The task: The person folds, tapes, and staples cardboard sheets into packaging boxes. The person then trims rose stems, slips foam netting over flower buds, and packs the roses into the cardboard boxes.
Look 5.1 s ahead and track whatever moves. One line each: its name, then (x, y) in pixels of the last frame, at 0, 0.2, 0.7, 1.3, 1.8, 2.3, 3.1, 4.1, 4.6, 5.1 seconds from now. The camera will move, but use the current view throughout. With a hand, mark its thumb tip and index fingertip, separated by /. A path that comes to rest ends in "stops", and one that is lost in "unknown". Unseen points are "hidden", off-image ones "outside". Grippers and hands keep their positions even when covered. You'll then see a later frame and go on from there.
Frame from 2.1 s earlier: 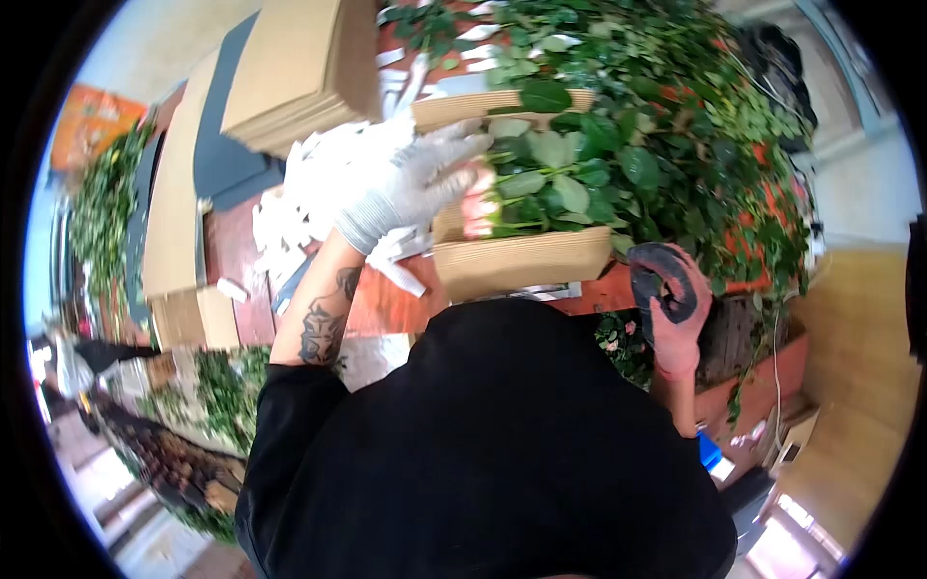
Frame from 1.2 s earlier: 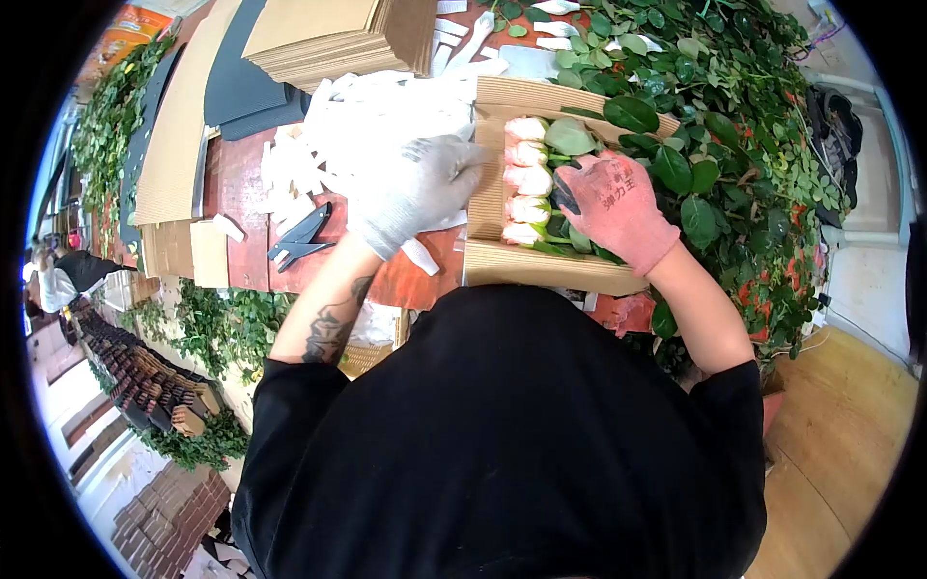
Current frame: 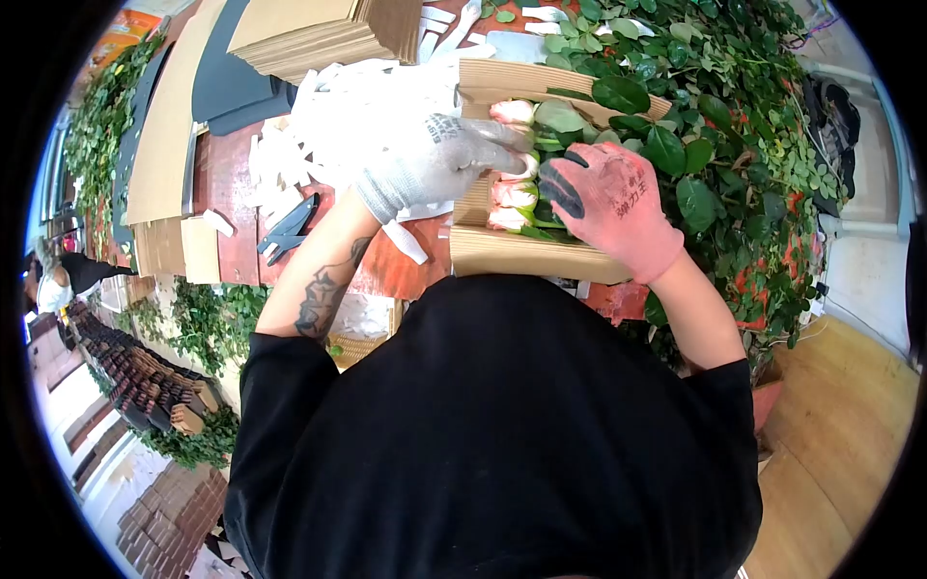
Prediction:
bunch of pink roses: (616, 152) (616, 153) (616, 150) (691, 185) stops
large corrugated cardboard wrapper: (539, 177) (539, 177) (539, 177) (539, 177) (539, 177) (539, 177) (539, 177) (537, 217) (548, 178) (551, 175)
small cardboard divider: (200, 249) (200, 249) (200, 249) (200, 249) (196, 244) (175, 203) (534, 167) (537, 187) hidden hidden
left hand: (483, 159)/(521, 161) (484, 164)/(518, 164) (500, 189)/(518, 174) (214, 234)/(195, 238) (215, 264)/(186, 270) (174, 238)/(173, 233) (520, 215)/(545, 170) (532, 219)/(558, 140) (583, 151)/(537, 136) (535, 144)/(523, 118)
right hand: (556, 199)/(557, 163) (544, 203)/(546, 167) (546, 216)/(540, 182) (630, 234)/(641, 188) (609, 228)/(608, 183) (550, 242)/(528, 173) (574, 160)/(593, 158) (609, 328)/(587, 309) (671, 255)/(632, 212) (619, 247)/(633, 185)

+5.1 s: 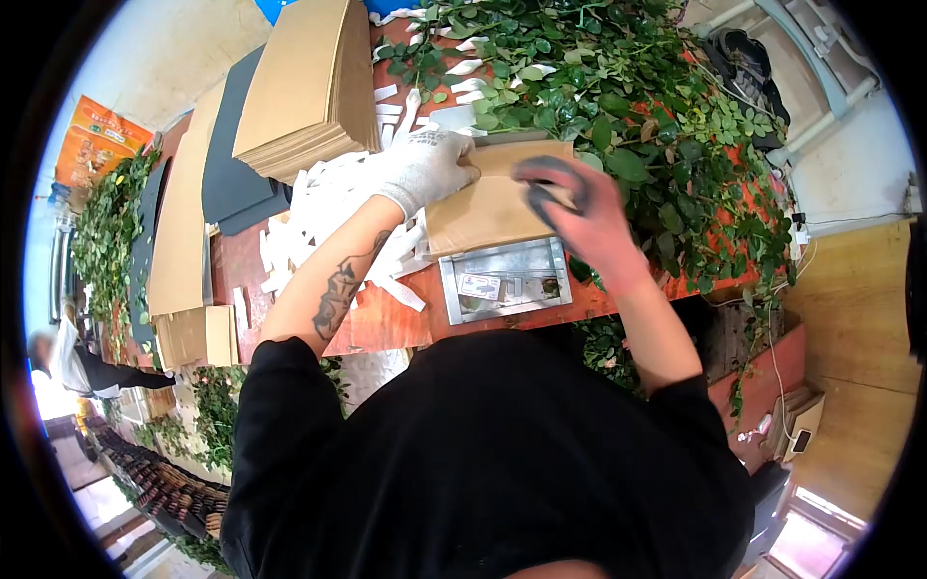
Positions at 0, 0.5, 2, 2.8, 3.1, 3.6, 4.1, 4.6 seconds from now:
large corrugated cardboard wrapper: (495, 195) (497, 202) (495, 196) (492, 193) (496, 195) (489, 163) (431, 193) (445, 194)
black plier stapler: (303, 305) (303, 305) (286, 315) (397, 203) (411, 198) (364, 247) (321, 194) (336, 183)
left hand: (473, 173)/(462, 160) (459, 160)/(453, 164) (306, 336)/(303, 336) (376, 244)/(393, 224) (389, 231)/(393, 219) (326, 211)/(378, 236) (314, 218)/(291, 189) (302, 193)/(322, 158)
right hand: (535, 200)/(530, 159) (493, 156)/(498, 139) (458, 171)/(462, 146) (461, 168)/(463, 139) (460, 175)/(460, 144) (413, 232)/(376, 199) (437, 209)/(416, 142) (436, 203)/(423, 177)

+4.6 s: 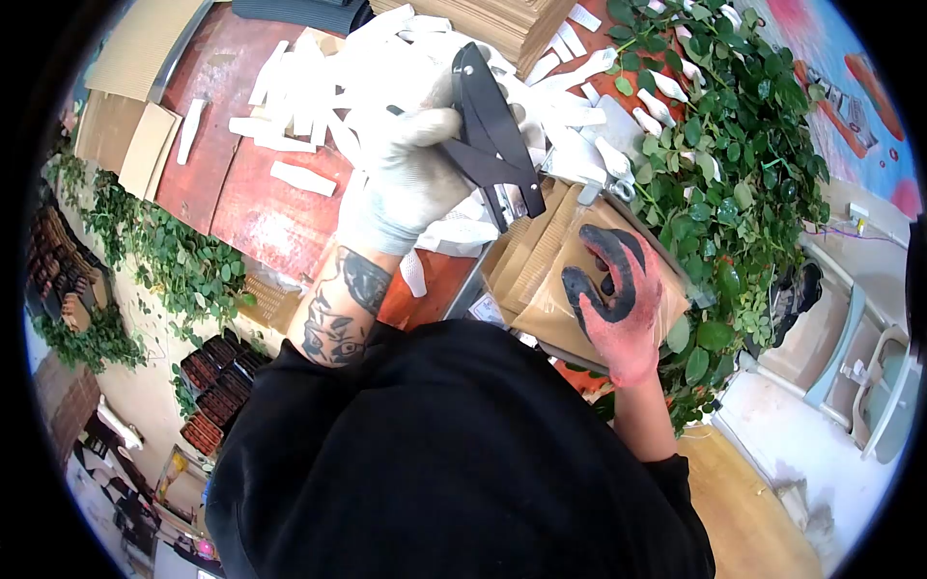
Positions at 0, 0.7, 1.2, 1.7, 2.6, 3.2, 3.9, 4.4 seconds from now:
large corrugated cardboard wrapper: (582, 275) (591, 274) (587, 283) (588, 289) (641, 335) (619, 301) (620, 301) (622, 322)
black plier stapler: (490, 138) (525, 133) (446, 194) (476, 205) (690, 339) (659, 312) (643, 302) (706, 363)
left hand: (426, 110)/(494, 61) (547, 144)/(541, 92) (427, 331)/(400, 199) (447, 309)/(430, 246) (626, 374)/(669, 345) (630, 338)/(665, 292) (631, 339)/(670, 297) (632, 361)/(686, 317)
right hand: (569, 282)/(587, 240) (567, 288)/(610, 245) (577, 265)/(606, 233) (574, 265)/(608, 236) (686, 462)/(719, 397) (695, 384)/(704, 340) (681, 375)/(689, 340) (692, 427)/(722, 390)

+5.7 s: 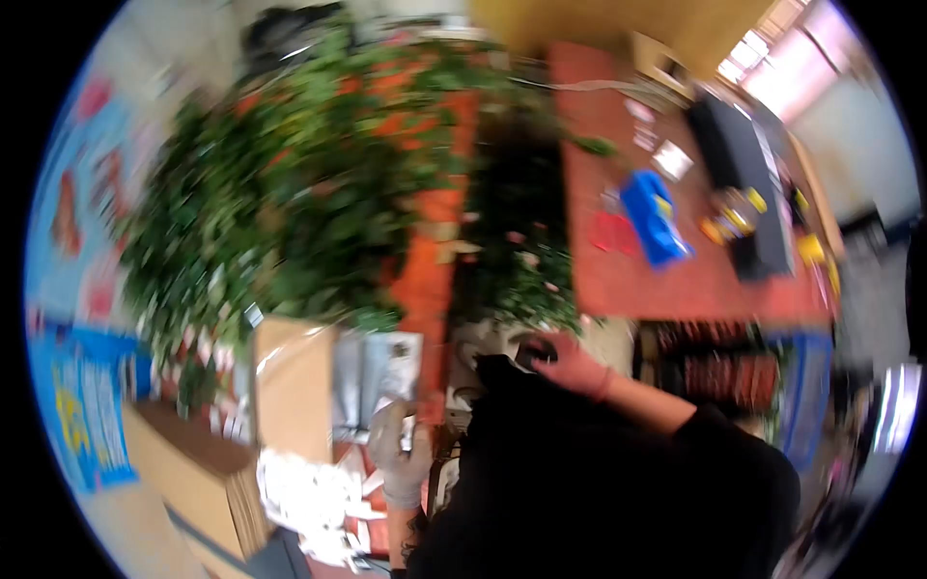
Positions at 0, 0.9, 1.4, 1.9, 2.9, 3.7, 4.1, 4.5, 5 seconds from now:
strip of clear tape: hidden hidden hidden hidden hidden (732, 276) (704, 283) (655, 294) (293, 342)
left hand: (424, 423)/(413, 405) (597, 328)/(595, 309) (506, 371)/(497, 351) (304, 427)/(270, 423) (208, 399)/(192, 377) (688, 263)/(686, 273) (684, 261)/(687, 270) (595, 256)/(596, 257) (227, 314)/(241, 316)
right hand: (530, 363)/(529, 331) (699, 257)/(694, 256) (701, 237)/(697, 229) (255, 405)/(245, 406) (642, 234)/(646, 215) (731, 344)/(730, 331) (733, 371)/(731, 353) (703, 306)/(693, 282) (388, 354)/(382, 344)

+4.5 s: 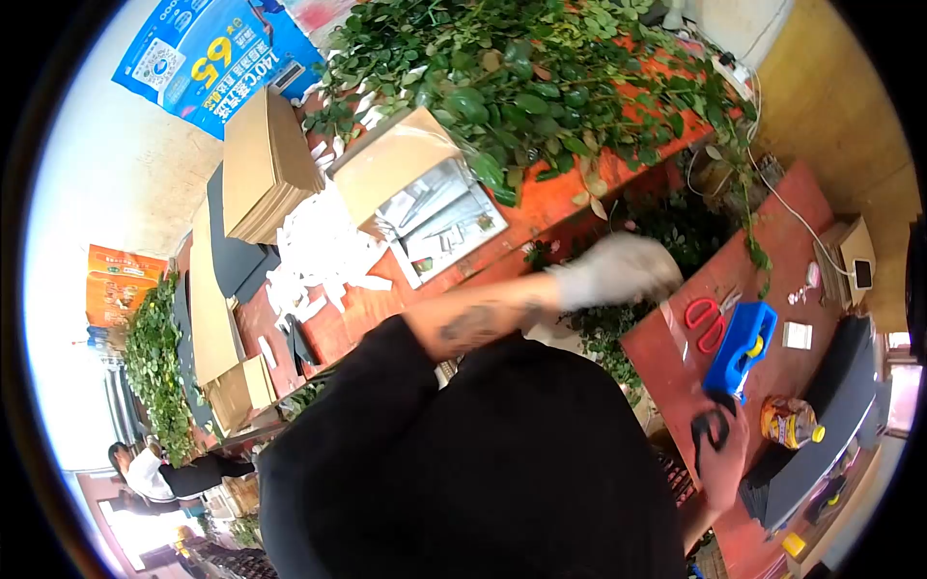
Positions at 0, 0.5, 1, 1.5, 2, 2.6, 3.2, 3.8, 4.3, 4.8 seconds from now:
large corrugated cardboard wrapper: (394, 164) (394, 164) (404, 174) (392, 149) (414, 139) (407, 140) (405, 135) (424, 127) (444, 119) (441, 114)
strip of clear tape: (678, 336) (433, 133) (442, 141) (439, 122) (476, 107) (466, 126) (468, 151) (461, 137) stops
long leafy rose stem: (746, 217) (746, 217) (746, 217) (746, 217) (746, 217) (746, 217) (746, 217) (746, 217) (740, 175) (711, 189)
left hand: (668, 277)/(670, 284) (402, 85)/(409, 97) (430, 117)/(434, 126) (333, 125)/(325, 110) (354, 187)/(376, 188) (459, 147)/(454, 148) stops
right hand: (700, 436)/(715, 408) (470, 195)/(474, 189) (484, 195)/(496, 186) (481, 185)/(487, 182) (507, 161)/(508, 160) (493, 172)/(494, 166) (487, 174)/(484, 189) (612, 185)/(614, 179) (741, 176)/(752, 181) (713, 179)/(715, 177)

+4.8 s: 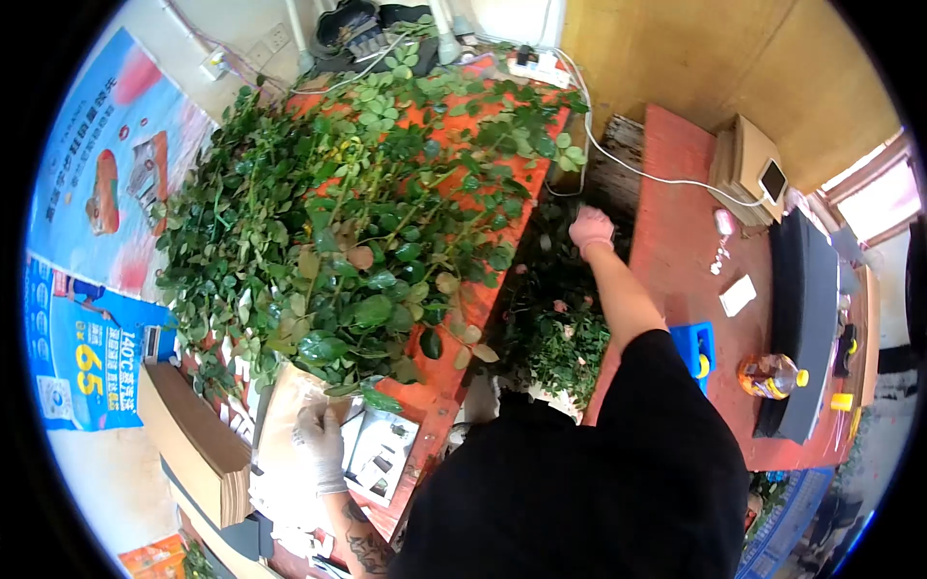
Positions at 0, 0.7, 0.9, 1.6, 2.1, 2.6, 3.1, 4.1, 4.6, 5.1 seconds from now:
bunch of pink roses: (333, 340) (333, 340) (333, 340) (333, 340) (370, 315) (359, 340) (303, 260) (549, 196) hidden hidden
large corrugated cardboard wrapper: (297, 420) (287, 409) (283, 408) (275, 463) (300, 458) (252, 483) (212, 461) (571, 427) hidden hidden
leafy rose sprig: (521, 116) (517, 82) (643, 59) hidden hidden hidden hidden hidden hidden hidden
left hand: (327, 412)/(325, 410) (327, 411)/(324, 410) (325, 410)/(324, 410) (323, 487)/(308, 476) (353, 548)/(341, 538) (241, 490)/(249, 464) (208, 507)/(227, 450) outside/(188, 488) unknown
right hand: (577, 218)/(578, 212) (532, 80)/(531, 72) (632, 82)/(640, 73) (429, 377)/(408, 360) (297, 479)/(296, 475) (237, 499)/(233, 496) (256, 470)/(214, 425) unknown

